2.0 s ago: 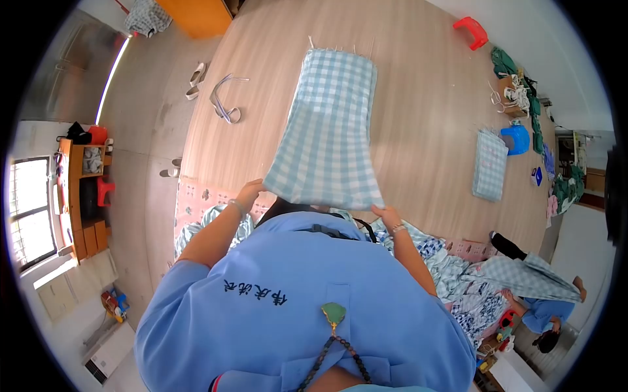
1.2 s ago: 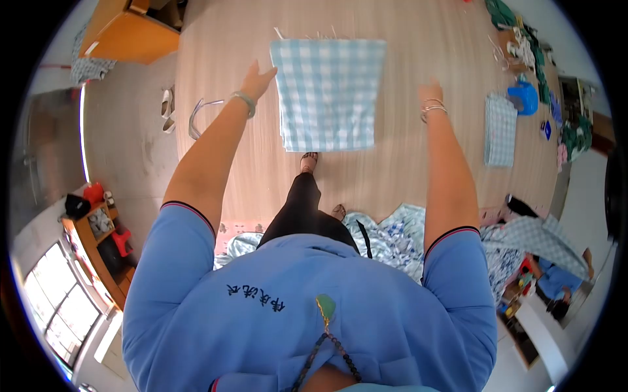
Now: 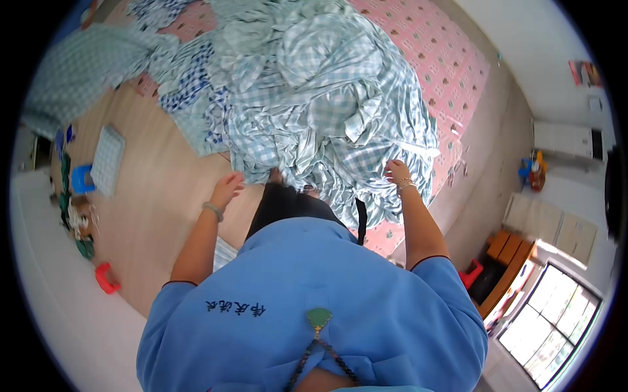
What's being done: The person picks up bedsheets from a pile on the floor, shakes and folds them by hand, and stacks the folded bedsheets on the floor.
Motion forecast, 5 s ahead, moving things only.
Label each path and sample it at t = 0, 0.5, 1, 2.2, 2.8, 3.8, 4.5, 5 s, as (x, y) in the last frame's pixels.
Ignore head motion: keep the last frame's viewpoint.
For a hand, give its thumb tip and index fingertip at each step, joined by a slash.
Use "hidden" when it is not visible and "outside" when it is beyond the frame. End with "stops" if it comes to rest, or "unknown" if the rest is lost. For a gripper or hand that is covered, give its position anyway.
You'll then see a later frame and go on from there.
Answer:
light blue checkered bedsheet: (320, 51) (320, 51) (320, 46) (334, 255) (196, 263) (201, 257) (276, 253) (223, 272)
left hand: (239, 176)/(243, 175) (283, 68)/(276, 73) (311, 54)/(309, 63) unknown
right hand: (388, 161)/(386, 162) (341, 151)/(339, 155) (339, 115)/(341, 116) (419, 315)/(425, 313) (155, 324)/(144, 306) (304, 242)/(303, 230) (304, 251)/(314, 245) (364, 265)/(366, 258)

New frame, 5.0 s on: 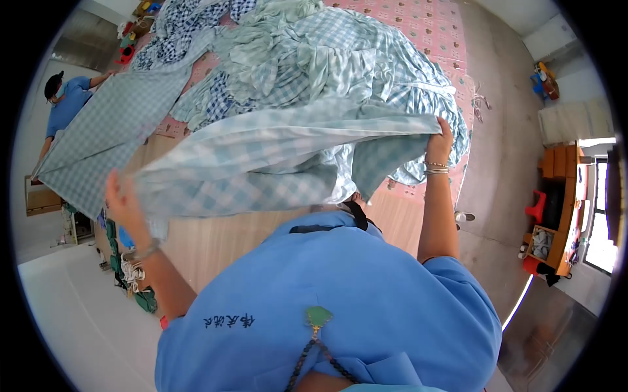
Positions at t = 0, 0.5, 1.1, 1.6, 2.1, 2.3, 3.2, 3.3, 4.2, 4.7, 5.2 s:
light blue checkered bedsheet: (294, 157) (332, 161) (311, 171) (305, 173) (286, 181) (306, 183) (233, 196) (239, 196) (333, 163) (280, 192) (272, 206)
left hand: (134, 176)/(122, 166) (332, 204)/(341, 189) (172, 194)/(177, 176) (140, 189)/(142, 175) (160, 195)/(163, 185) (212, 181)/(211, 163) (58, 318)/(58, 307) (75, 292)/(77, 287) (337, 185)/(340, 187) (182, 254)/(178, 228) (44, 258)/(42, 243)
right hand: (428, 126)/(426, 119) (376, 170)/(371, 162) (401, 222)/(404, 212) (425, 209)/(422, 203) (470, 171)/(469, 159) (419, 149)/(414, 141) (344, 150)/(335, 145) (353, 145)/(343, 136) (371, 161)/(366, 151) (414, 173)/(413, 169) (398, 220)/(396, 209)

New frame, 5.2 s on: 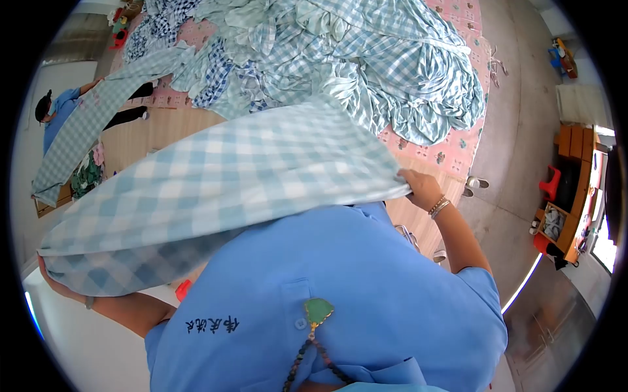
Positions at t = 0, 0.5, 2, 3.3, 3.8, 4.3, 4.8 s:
light blue checkered bedsheet: (250, 176) (266, 174) (231, 171) hidden hidden (271, 215) (321, 123)
left hand: (42, 263)/(39, 250) (66, 249)/(67, 238) (224, 154)/(225, 150) unknown
right hand: (406, 185)/(404, 174) (517, 154)/(520, 145) unknown

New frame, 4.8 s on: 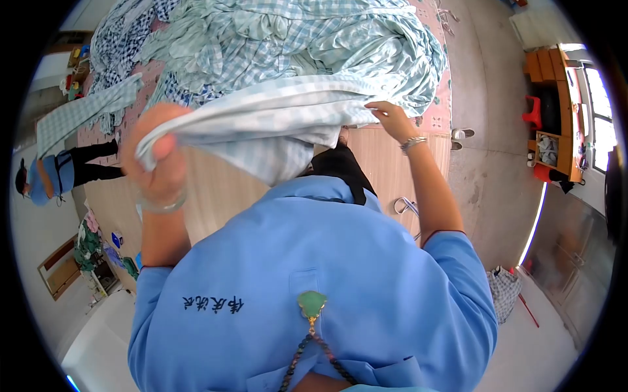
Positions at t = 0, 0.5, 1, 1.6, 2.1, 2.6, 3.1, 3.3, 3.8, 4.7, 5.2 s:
light blue checkered bedsheet: (280, 120) (303, 58) (279, 42) (277, 40) (286, 35) (278, 54) (286, 22) (296, 23) (320, 7) (287, 34) hidden
right hand: (373, 113)/(369, 107) (379, 97)/(375, 95) (396, 67)/(394, 66) (398, 136)/(392, 131) (390, 122)/(389, 122) (396, 161)/(394, 159) (385, 135)/(382, 135) (384, 134)/(381, 132) (411, 106)/(408, 104) (394, 89)/(391, 91) unknown

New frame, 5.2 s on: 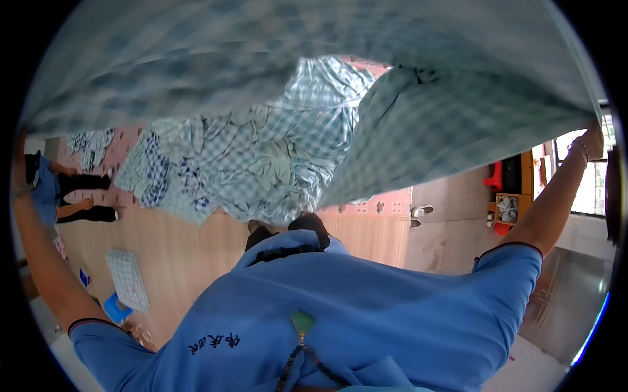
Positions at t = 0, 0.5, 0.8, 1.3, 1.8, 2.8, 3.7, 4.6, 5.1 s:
light blue checkered bedsheet: (324, 39) (145, 157) (161, 191) (121, 81) (179, 112) (269, 79) (170, 140) (253, 349) outside
right hand: (588, 114)/(586, 115) (329, 238)/(326, 237) (310, 231)/(310, 231) unknown

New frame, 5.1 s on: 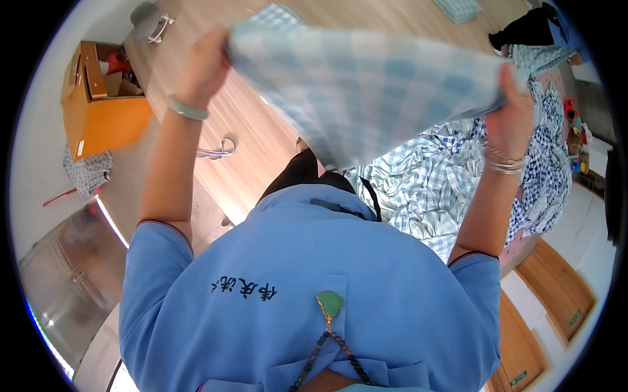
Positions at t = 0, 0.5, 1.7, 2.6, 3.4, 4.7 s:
light blue checkered bedsheet: (358, 88) outside hidden (280, 61) (236, 17) hidden

